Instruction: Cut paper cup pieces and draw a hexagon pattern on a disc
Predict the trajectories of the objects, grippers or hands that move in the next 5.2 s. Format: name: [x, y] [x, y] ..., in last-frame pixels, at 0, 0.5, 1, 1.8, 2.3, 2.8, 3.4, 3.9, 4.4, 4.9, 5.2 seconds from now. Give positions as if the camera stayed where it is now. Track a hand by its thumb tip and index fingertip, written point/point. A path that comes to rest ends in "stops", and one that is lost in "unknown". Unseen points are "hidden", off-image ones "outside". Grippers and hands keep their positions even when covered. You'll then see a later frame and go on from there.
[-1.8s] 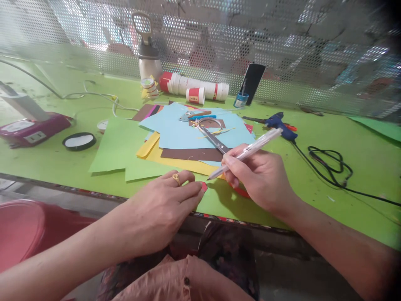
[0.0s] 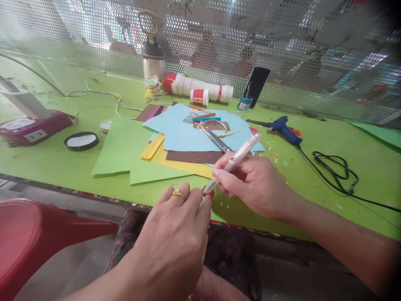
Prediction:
white translucent pen: [233, 163] [234, 159] [246, 154] [262, 164] [260, 165] [262, 182] [238, 213] [246, 209] [251, 194] [267, 173] [283, 158]
small red paper hexagon: [209, 192] [208, 192] [208, 191] [211, 194] [209, 200] [196, 183] [180, 171] [197, 185] [199, 180] hidden hidden
small green paper piece: hidden hidden [210, 202] [210, 202] [210, 202] [210, 202] [199, 195] [204, 190] [207, 184] [223, 168] [230, 155]
left hand: [199, 220]/[208, 206] [200, 218]/[207, 205] [200, 218]/[209, 202] [213, 210]/[211, 197] [202, 207]/[200, 215] [191, 186]/[194, 190] [176, 176]/[180, 177] [186, 195]/[191, 195] [194, 181]/[188, 188] [200, 173]/[199, 176] [236, 148]/[234, 169]
right hand: [216, 172]/[218, 183] [215, 167]/[217, 179] [222, 158]/[223, 171] [231, 162]/[220, 160] [228, 163]/[218, 163] [229, 173]/[215, 171] [224, 213]/[213, 210] [228, 201]/[212, 198] [230, 191]/[213, 183] [236, 170]/[229, 160] [244, 163]/[240, 145]

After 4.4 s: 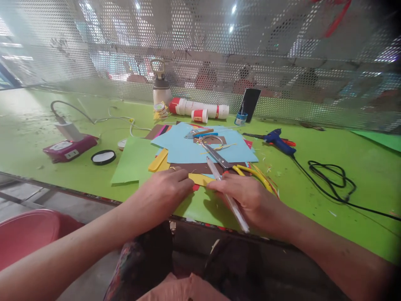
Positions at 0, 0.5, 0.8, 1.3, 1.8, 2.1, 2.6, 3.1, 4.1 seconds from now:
white translucent pen: [227, 194] [238, 178] [244, 168] [261, 150] [261, 141] [250, 150] [246, 142] stops
small green paper piece: [204, 192] [217, 177] [222, 166] [225, 158] [224, 155] [216, 148] [203, 132] [205, 126] [224, 163]
scissors with red and yellow handles: [226, 165] [226, 165] [226, 165] [226, 165] [226, 165] [226, 165] [226, 163] [241, 136] [238, 124]
left hand: [190, 188]/[186, 194] [196, 181]/[195, 184] [220, 160]/[222, 177] [227, 152]/[226, 156] [227, 153]/[223, 150] [216, 146]/[213, 145] [206, 129]/[201, 130] [206, 117]/[204, 125] [230, 161]/[222, 159]
right hand: [220, 196]/[206, 190] [224, 178]/[217, 169] [230, 172]/[224, 157] [240, 157]/[241, 140] [256, 149]/[252, 138] [256, 140]/[252, 136] [245, 187]/[229, 166] [243, 165]/[239, 151] [232, 153]/[235, 143]

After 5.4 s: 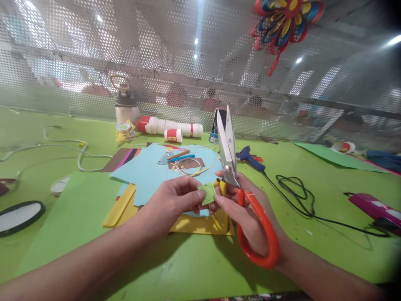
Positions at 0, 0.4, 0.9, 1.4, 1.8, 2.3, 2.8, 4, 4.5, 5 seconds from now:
small green paper piece: [208, 194] [207, 192] [191, 171] [183, 162] [184, 164] [185, 166] stops
scissors with red and yellow handles: [230, 175] [226, 176] [220, 183] [217, 192] [217, 190] [216, 187] [217, 188] [219, 190] stops
left hand: [212, 192]/[203, 197] [212, 190]/[202, 193] [195, 167]/[187, 173] [187, 158]/[186, 162] [189, 161]/[186, 165] [190, 161]/[188, 168] [189, 164]/[188, 171] stops
right hand: [216, 196]/[216, 177] [214, 199]/[213, 180] [215, 198]/[211, 191] [213, 211]/[210, 202] [219, 214]/[204, 197] [225, 214]/[204, 195] [227, 213]/[204, 194] [225, 213]/[207, 202] [223, 212]/[206, 200] [224, 211]/[206, 199]

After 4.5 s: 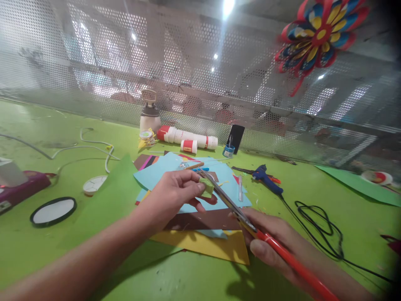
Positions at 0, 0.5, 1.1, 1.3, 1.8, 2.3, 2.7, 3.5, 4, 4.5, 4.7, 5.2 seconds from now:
small green paper piece: [207, 188] [206, 188] [207, 188] [206, 188] [206, 188] [206, 188] [206, 188] [207, 191] [227, 236] [226, 232] [226, 227] [215, 199]
scissors with red and yellow handles: [241, 217] [240, 216] [240, 216] [240, 216] [240, 216] [240, 216] [240, 217] [255, 193] [242, 203] [246, 201] [251, 199] [246, 200]
left hand: [211, 186]/[208, 192] [211, 186]/[208, 192] [213, 186]/[208, 192] [213, 185]/[209, 190] [213, 186]/[207, 192] [213, 185]/[206, 193] [211, 186]/[205, 193] [215, 191]/[207, 193] [247, 245]/[236, 249] [241, 238]/[230, 236] [237, 231]/[228, 234] [223, 201]/[214, 205]
right hand: [246, 242]/[224, 222] [247, 241]/[223, 221] [247, 243]/[225, 224] [246, 240]/[224, 223] [245, 241]/[225, 225] [244, 241]/[225, 226] [244, 242]/[225, 225] [247, 211]/[243, 201] [232, 228]/[230, 210] [235, 225]/[232, 204] [237, 223]/[236, 202] [238, 215]/[232, 205]

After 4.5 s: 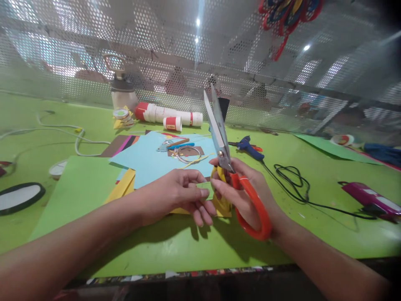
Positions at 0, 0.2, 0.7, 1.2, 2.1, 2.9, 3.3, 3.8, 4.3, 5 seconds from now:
small green paper piece: [206, 190] [206, 186] [194, 161] [178, 134] [178, 140] stops
scissors with red and yellow handles: [225, 161] [229, 157] [224, 158] [219, 177] [216, 180] stops
left hand: [219, 192]/[210, 193] [215, 188]/[208, 192] [202, 162]/[194, 168] [184, 135]/[179, 143] [186, 137]/[182, 146] [185, 140]/[182, 148] stops
right hand: [215, 183]/[212, 166] [216, 181]/[216, 163] [216, 172]/[212, 167] [215, 190]/[200, 179] [211, 193]/[196, 180] [210, 193]/[196, 182] [211, 193]/[197, 184] [213, 193]/[202, 192] [210, 193]/[193, 183] [211, 192]/[195, 185]

